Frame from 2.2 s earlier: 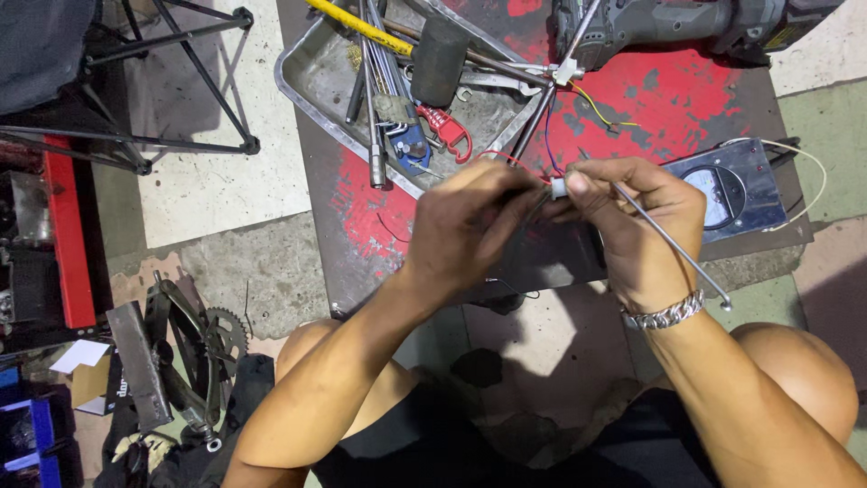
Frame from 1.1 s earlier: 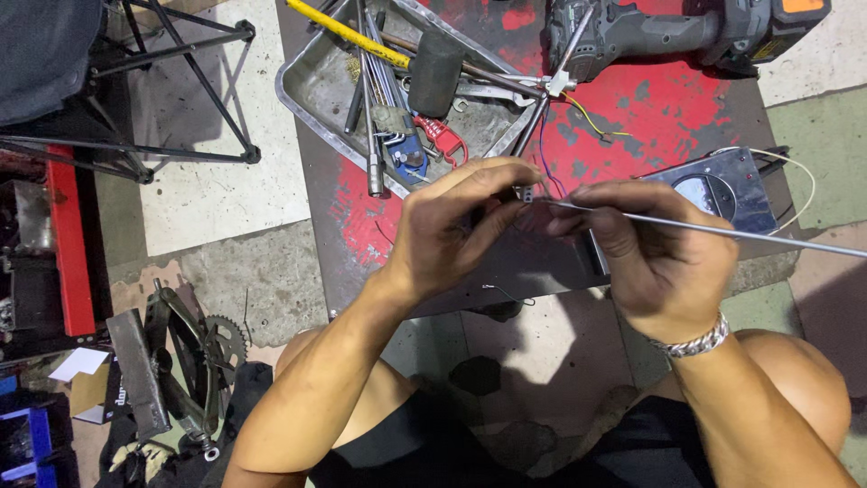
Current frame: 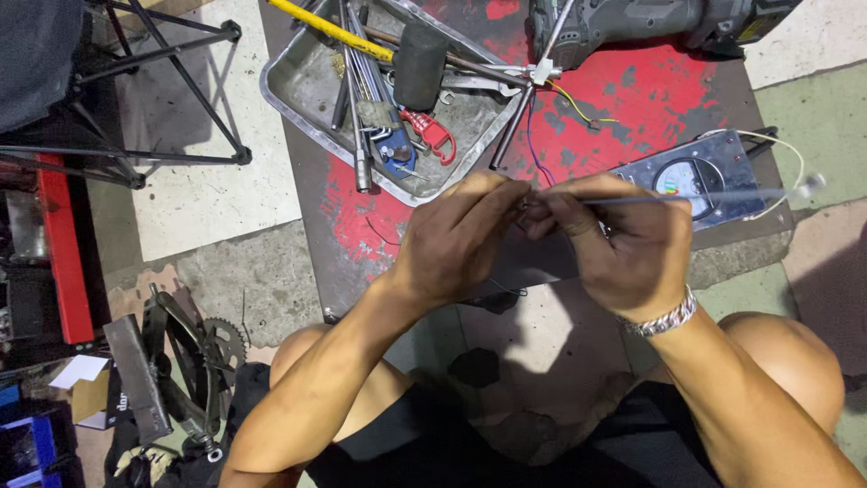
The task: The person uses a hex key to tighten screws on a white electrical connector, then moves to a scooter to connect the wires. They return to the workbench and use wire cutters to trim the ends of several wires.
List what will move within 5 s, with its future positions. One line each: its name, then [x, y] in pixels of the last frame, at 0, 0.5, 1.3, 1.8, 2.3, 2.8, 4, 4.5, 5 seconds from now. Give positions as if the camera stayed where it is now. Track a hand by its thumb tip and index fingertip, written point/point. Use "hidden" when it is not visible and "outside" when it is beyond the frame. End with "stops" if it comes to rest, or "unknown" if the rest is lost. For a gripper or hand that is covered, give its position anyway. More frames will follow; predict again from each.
white electrical connector with wires: [526, 202] [515, 182] [708, 95] [642, 123] [642, 142] [515, 217] [522, 188] [535, 188] [548, 176]
thin metal rod with bent end: [677, 198] [611, 213] [821, 130] [756, 158] [755, 166] [612, 250] [600, 251] [634, 207] [636, 204]
short dark green wire: [508, 290] [508, 290] [508, 290] [508, 290] [508, 291] hidden hidden [479, 207] [461, 253]
left hand: [513, 213]/[522, 185] [505, 193]/[511, 157] [462, 216]/[458, 208] [474, 263]/[478, 265] [467, 278]/[462, 280] [498, 236]/[499, 214] [507, 207]/[512, 175] [489, 191]/[499, 166] [512, 210]/[515, 181]
right hand: [554, 191]/[544, 195] [527, 195]/[522, 183] [712, 93]/[686, 130] [648, 122]/[661, 119] [646, 132]/[664, 122] [524, 233]/[524, 221] [529, 207]/[531, 196] [560, 179]/[549, 167] [570, 171]/[551, 169]

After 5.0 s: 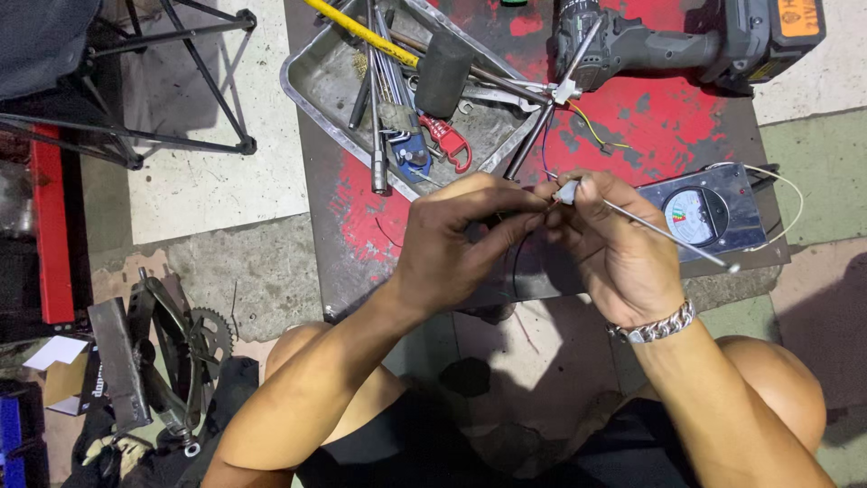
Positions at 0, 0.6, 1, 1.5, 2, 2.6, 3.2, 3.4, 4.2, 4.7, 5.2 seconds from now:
white electrical connector with wires: [566, 192] [550, 199] [543, 202] [550, 217] [548, 219] [567, 188] [553, 197] [554, 197] [546, 196] [550, 202] [544, 210]
thin metal rod with bent end: [650, 226] [637, 230] [637, 236] [609, 269] [606, 265] [655, 226] [643, 229] [642, 227] [628, 226] [644, 248] [613, 262]
short dark green wire: [516, 260] [506, 219] hidden hidden hidden [502, 293] [497, 325] [494, 325] [466, 334] [448, 339] [470, 334]
left hand: [533, 222]/[538, 194] [524, 215]/[522, 184] [523, 215]/[524, 186] [532, 220]/[536, 184] [529, 222]/[535, 185] [526, 206]/[524, 190] [526, 212]/[519, 196] [525, 210]/[518, 198] [518, 200]/[505, 192] [526, 215]/[528, 195] [526, 218]/[523, 201]
right hand: [589, 189]/[569, 185] [572, 197]/[567, 193] [562, 199]/[562, 188] [538, 223]/[570, 205] [539, 222]/[570, 203] [589, 189]/[577, 188] [574, 197]/[551, 204] [577, 198]/[554, 205] [572, 197]/[561, 196] [569, 207]/[565, 199] [552, 217]/[560, 200]

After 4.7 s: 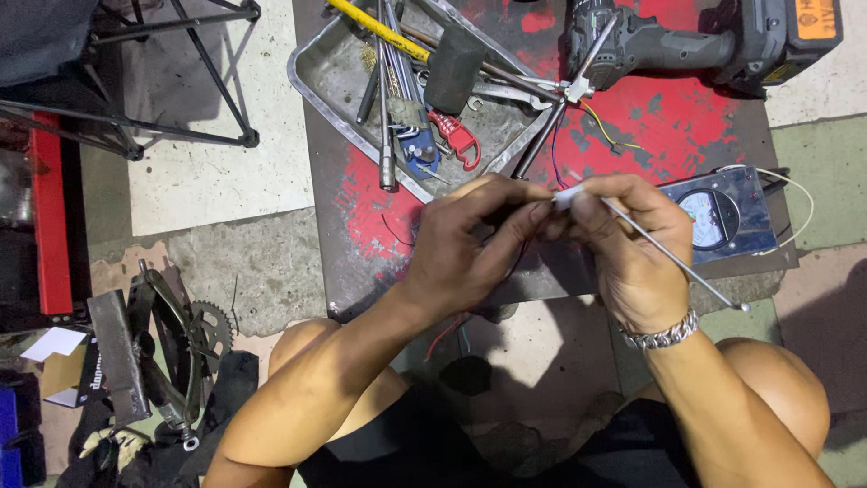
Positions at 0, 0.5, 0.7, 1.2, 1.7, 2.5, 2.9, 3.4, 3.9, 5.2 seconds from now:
white electrical connector with wires: [566, 198] [560, 207] [566, 207] [736, 356] hidden hidden hidden hidden hidden outside
thin metal rod with bent end: [661, 248] [628, 261] [630, 255] [859, 459] hidden hidden hidden hidden hidden hidden
short dark green wire: [465, 336] [483, 332] hidden hidden hidden hidden hidden hidden hidden hidden
left hand: [542, 211]/[545, 191] [541, 215]/[538, 197] [536, 222]/[534, 210] [721, 407]/[717, 363] unknown
right hand: [584, 204]/[581, 196] [567, 214]/[575, 197] [575, 215]/[580, 202] [720, 384]/[730, 349] unknown

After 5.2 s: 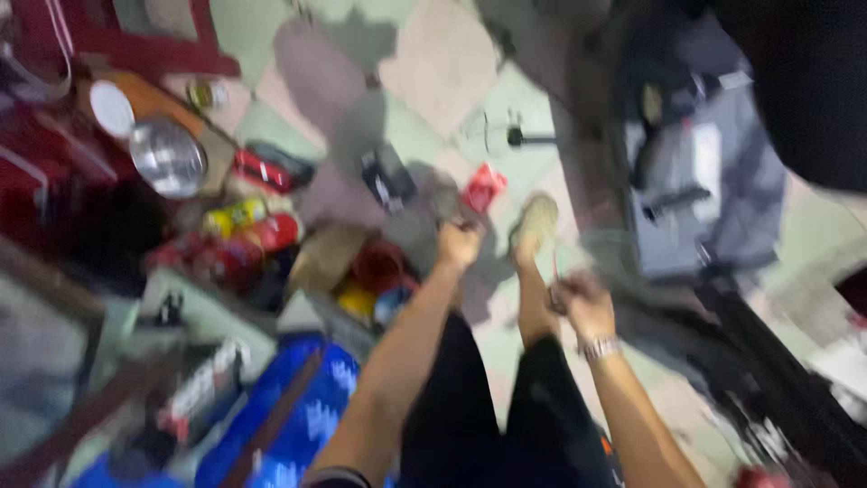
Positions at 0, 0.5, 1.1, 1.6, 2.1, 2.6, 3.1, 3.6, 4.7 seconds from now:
white electrical connector with wires: [558, 287] [541, 243] [531, 224] [550, 383] outside outside outside outside outside
thin metal rod with bent end: hidden hidden hidden [556, 412] outside outside outside outside outside
black throttle grip with cable: [528, 138] [533, 147] [523, 198] [533, 309] [597, 479] outside outside outside outside
left hand: [478, 227]/[477, 233] [512, 147]/[509, 139] [502, 225]/[506, 218] [476, 256]/[464, 260] [573, 299]/[581, 311] [619, 333]/[629, 328] outside outside [742, 448]/[737, 438]
right hand: [559, 289]/[558, 285] [533, 244]/[533, 247] [518, 211]/[514, 218] [544, 375]/[531, 379] outside outside outside outside outside

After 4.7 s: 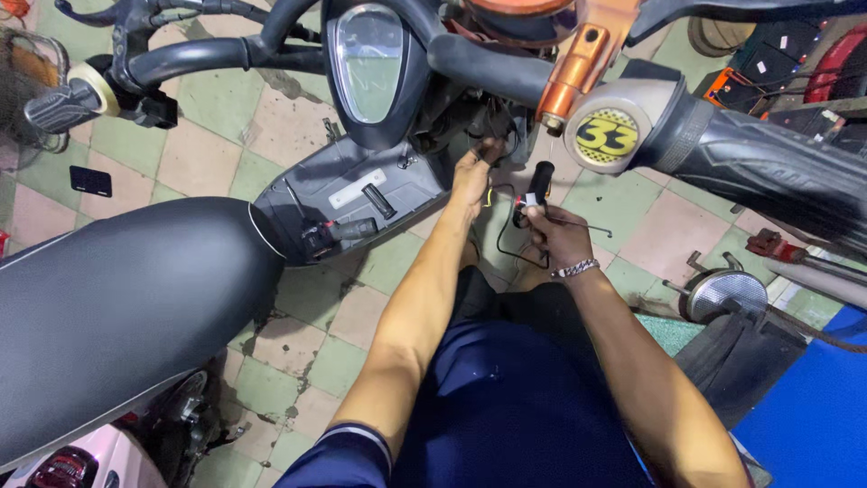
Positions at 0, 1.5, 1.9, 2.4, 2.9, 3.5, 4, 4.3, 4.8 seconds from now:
white electrical connector with wires: [530, 199] [501, 166] [511, 181] [604, 192] [714, 205] [857, 81] outside outside outside
thin metal rod with bent end: [580, 225] [545, 189] [553, 205] [625, 234] [742, 219] outside outside outside outside
black throttle grip with cable: [536, 190] [508, 156] [513, 165] [608, 172] [736, 181] outside outside outside outside
left hand: [498, 149]/[499, 144] [489, 155]/[492, 156] [492, 169]/[493, 173] [565, 166]/[599, 179] [696, 195]/[664, 193] [858, 44]/[834, 38] outside outside outside
right hand: [531, 210]/[526, 213] [503, 183]/[497, 179] [510, 196]/[504, 191] [579, 220]/[567, 221] [675, 200]/[685, 199] [810, 75]/[820, 75] outside outside outside

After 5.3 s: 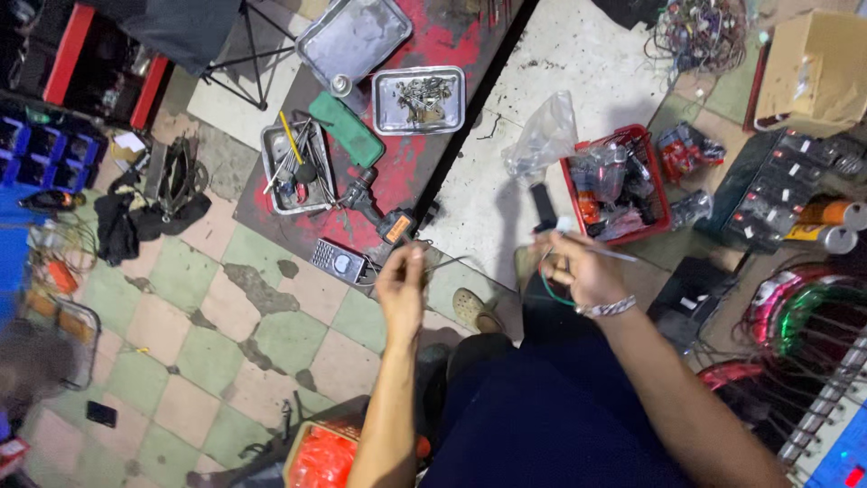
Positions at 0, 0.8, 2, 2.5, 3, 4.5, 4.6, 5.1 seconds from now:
white electrical connector with wires: [565, 225] outside outside outside outside hidden hidden hidden
thin metal rod with bent end: [603, 251] outside hidden hidden hidden outside outside hidden
black throttle grip with cable: [545, 211] outside outside outside outside outside outside outside
left hand: [416, 249]/[422, 247] outside outside outside outside outside outside outside
right hand: [559, 230]/[544, 236] outside outside outside outside outside outside outside

